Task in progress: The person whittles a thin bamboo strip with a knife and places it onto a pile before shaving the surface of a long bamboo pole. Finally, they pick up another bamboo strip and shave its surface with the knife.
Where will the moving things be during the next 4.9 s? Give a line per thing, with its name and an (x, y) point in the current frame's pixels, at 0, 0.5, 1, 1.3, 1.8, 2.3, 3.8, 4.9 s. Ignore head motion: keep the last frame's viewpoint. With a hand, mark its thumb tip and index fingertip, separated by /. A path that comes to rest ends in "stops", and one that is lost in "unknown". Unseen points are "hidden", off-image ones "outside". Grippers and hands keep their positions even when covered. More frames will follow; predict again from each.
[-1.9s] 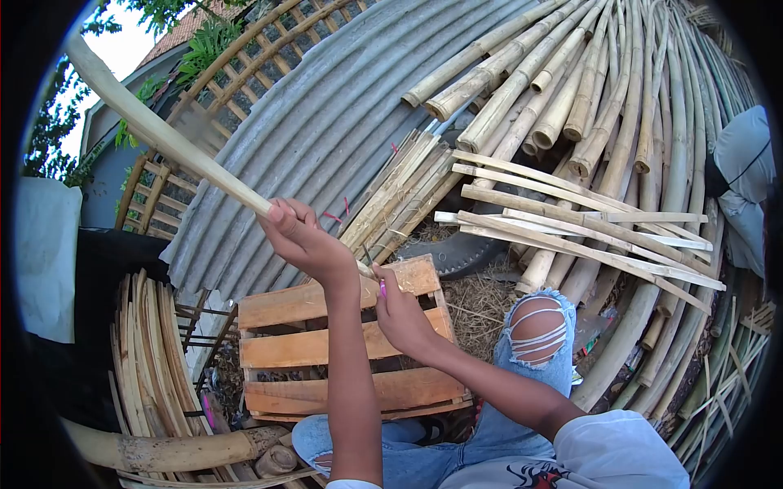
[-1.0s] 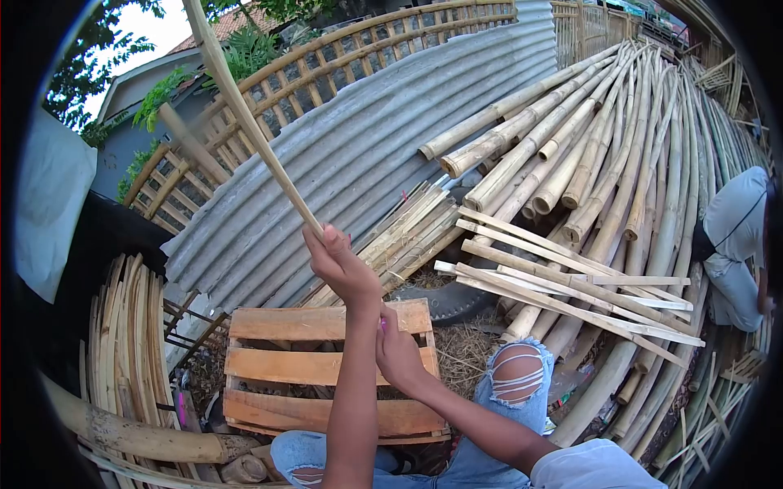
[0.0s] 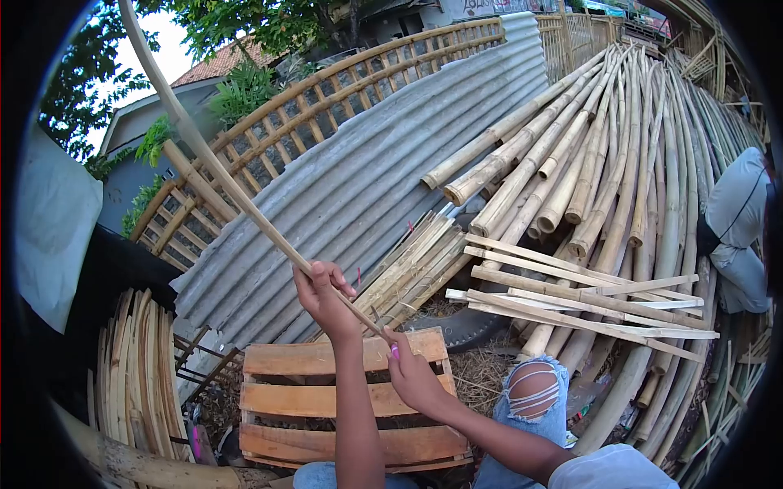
whittled bamboo strip: (245, 205) (253, 234) (290, 219) (323, 231) (266, 243) (268, 242) (262, 267) (261, 303)
left hand: (307, 263)/(324, 276) (302, 262)/(318, 285) (336, 257)/(345, 280) (354, 254)/(360, 278) (315, 265)/(331, 291) (314, 262)/(329, 285) (298, 288)/(318, 302) (266, 310)/(294, 318)
right hand: (392, 357)/(392, 331) (391, 357)/(390, 333) (401, 352)/(398, 328) (406, 352)/(403, 329) (397, 359)/(394, 334) (395, 356)/(393, 332) (389, 357)/(388, 334) (384, 364)/(378, 345)

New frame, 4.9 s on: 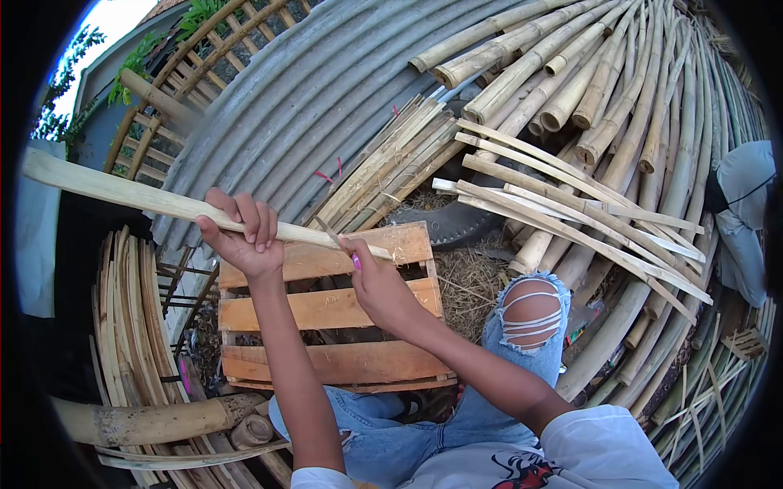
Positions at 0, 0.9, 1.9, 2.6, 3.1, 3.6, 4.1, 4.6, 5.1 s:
pink-handled knife: (354, 258) (373, 256) (392, 257) (397, 247) (349, 269) (236, 372) (183, 432) (223, 454) (228, 442)
whittled bamboo strip: (190, 210) (206, 175) (264, 123) (83, 189) (97, 332) (171, 406) (186, 417) (191, 448) (204, 439)
left hand: (193, 218)/(234, 222) (209, 200)/(252, 207) (275, 136)/(290, 169) (113, 264)/(138, 275) (159, 398)/(173, 400) (266, 450)/(279, 447) (286, 451)/(298, 444) (262, 453)/(255, 454) (276, 449)/(264, 457)
right hand: (354, 269)/(347, 245) (371, 261)/(368, 239) (387, 261)/(389, 240) (393, 256)/(392, 229) (349, 281)/(344, 257) (235, 379)/(257, 384) (192, 456)/(195, 440) (233, 471)/(229, 458) (237, 457)/(238, 449)

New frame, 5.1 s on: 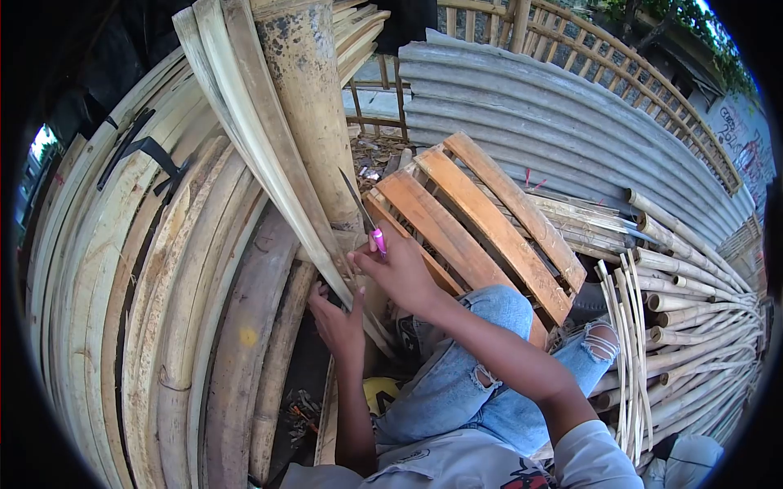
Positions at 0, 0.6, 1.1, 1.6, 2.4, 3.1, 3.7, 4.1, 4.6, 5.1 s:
pink-handled knife: (376, 235) (467, 212) (606, 229) (613, 257) (620, 236) (624, 235) (632, 233) (639, 232) (642, 238) (619, 248)
whittled bamboo strip: (279, 196) (259, 170) stops
thin pale bamboo strip: (640, 365) (640, 365) (640, 365) (640, 365) (640, 365) (640, 365) (653, 359) (658, 344) (643, 336) (640, 295)
left hand: (359, 291)/(323, 283) (368, 289)/(384, 276) (512, 222)/(548, 223) (583, 252)/(587, 258) (619, 334)/(617, 332) (623, 317)/(626, 315) (637, 307)/(640, 305) (636, 288)/(639, 277) (595, 245)/(599, 235) (522, 186)/(516, 177)
right hand: (354, 256)/(376, 252) (450, 216)/(450, 227) (603, 226)/(592, 237) (613, 253)/(607, 261) (624, 240)/(620, 247) (626, 242)/(623, 246) (634, 239)/(629, 245) (640, 236)/(636, 243) (644, 239)/(639, 244) (620, 250)/(621, 253)

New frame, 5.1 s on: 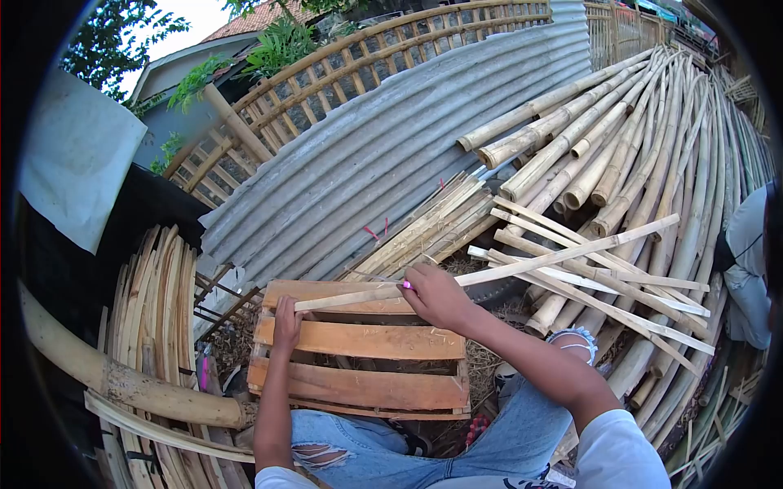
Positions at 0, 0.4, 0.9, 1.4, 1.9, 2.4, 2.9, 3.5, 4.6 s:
pink-handled knife: (405, 285) (422, 256) (416, 249) (412, 256) (410, 258) (410, 259) (406, 261) (439, 243) (398, 256)
thin pale bamboo strip: (502, 271) (422, 194) (405, 169) (381, 192) (379, 194) (382, 188) (384, 198) (432, 204) (585, 256)
left hand: (307, 307)/(300, 303) (304, 318)/(299, 321) (374, 351)/(379, 360) (383, 355)/(399, 379) (386, 354)/(405, 378) (389, 356)/(407, 375) (401, 359)/(412, 375) (394, 332)/(397, 354) (499, 251)/(477, 248)
right hand: (407, 287)/(415, 284) (411, 264)/(426, 265) (388, 266)/(407, 263) (383, 275)/(400, 269) (381, 276)/(399, 271) (386, 277)/(403, 272) (388, 276)/(398, 272) (418, 251)/(434, 257) (408, 261)/(417, 257)

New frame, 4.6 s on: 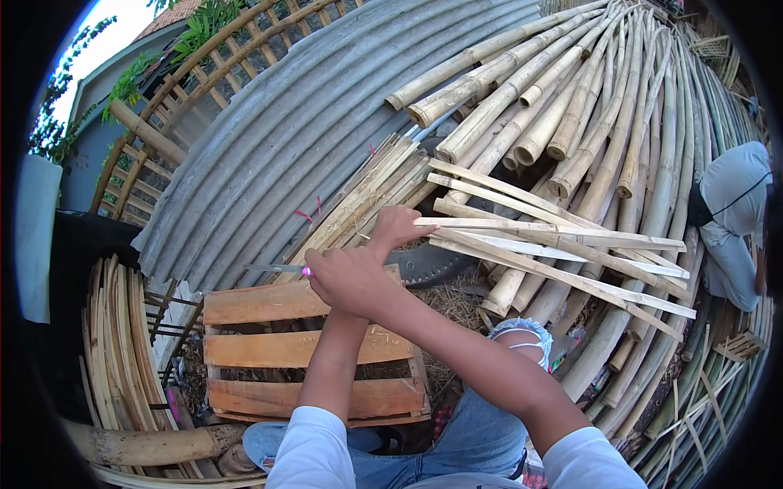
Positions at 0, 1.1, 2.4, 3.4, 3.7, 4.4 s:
pink-handled knife: (303, 270) (345, 236) (339, 245) (337, 252) stops
left hand: (438, 231)/(413, 227) (426, 233)/(423, 215) (413, 229)/(424, 220) (402, 229)/(432, 215) (402, 228)/(434, 214) (408, 224)/(424, 216)
right hand: (316, 274)/(327, 266) (363, 246)/(364, 242) (354, 255)/(356, 253) (350, 261)/(353, 258) (352, 263)/(354, 259) (356, 267)/(356, 261)

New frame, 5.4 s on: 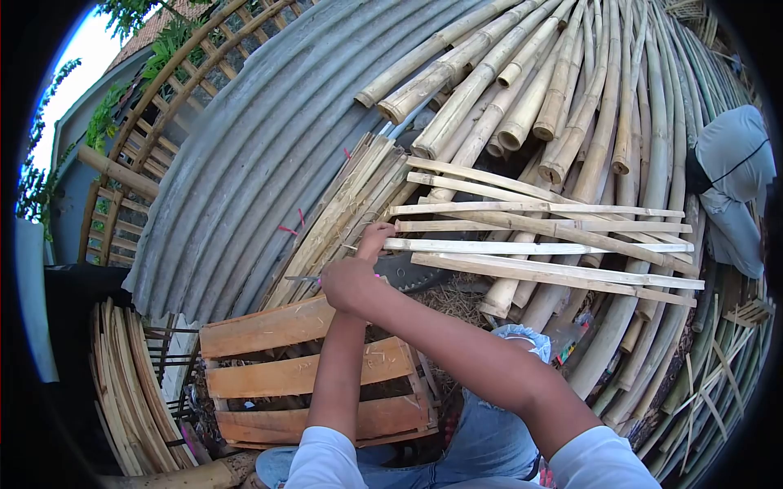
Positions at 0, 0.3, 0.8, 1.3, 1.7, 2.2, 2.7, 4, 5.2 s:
pink-handled knife: (317, 279) (317, 282) (293, 265) (283, 271) (284, 266) (304, 227) (369, 199) (131, 202) (260, 144)
wide tan bamboo strip: (541, 193) (541, 193) (541, 193) (549, 193) (544, 190) (499, 182) (408, 218) (200, 428) (249, 349)
left hand: (399, 228)/(397, 227) (401, 222)/(399, 224) (416, 189)/(420, 177) (426, 176)/(434, 163) (461, 175)/(466, 166) (364, 173)/(368, 157) (241, 236)/(248, 218) (234, 318)/(252, 288) (326, 438)/(326, 439)
right hand: (338, 293)/(337, 286) (338, 293)/(335, 287) (309, 270)/(314, 266) (300, 274)/(301, 271) (300, 269)/(300, 266) (319, 238)/(325, 228) (385, 217)/(384, 194) (119, 232)/(128, 235) (224, 151)/(238, 155)

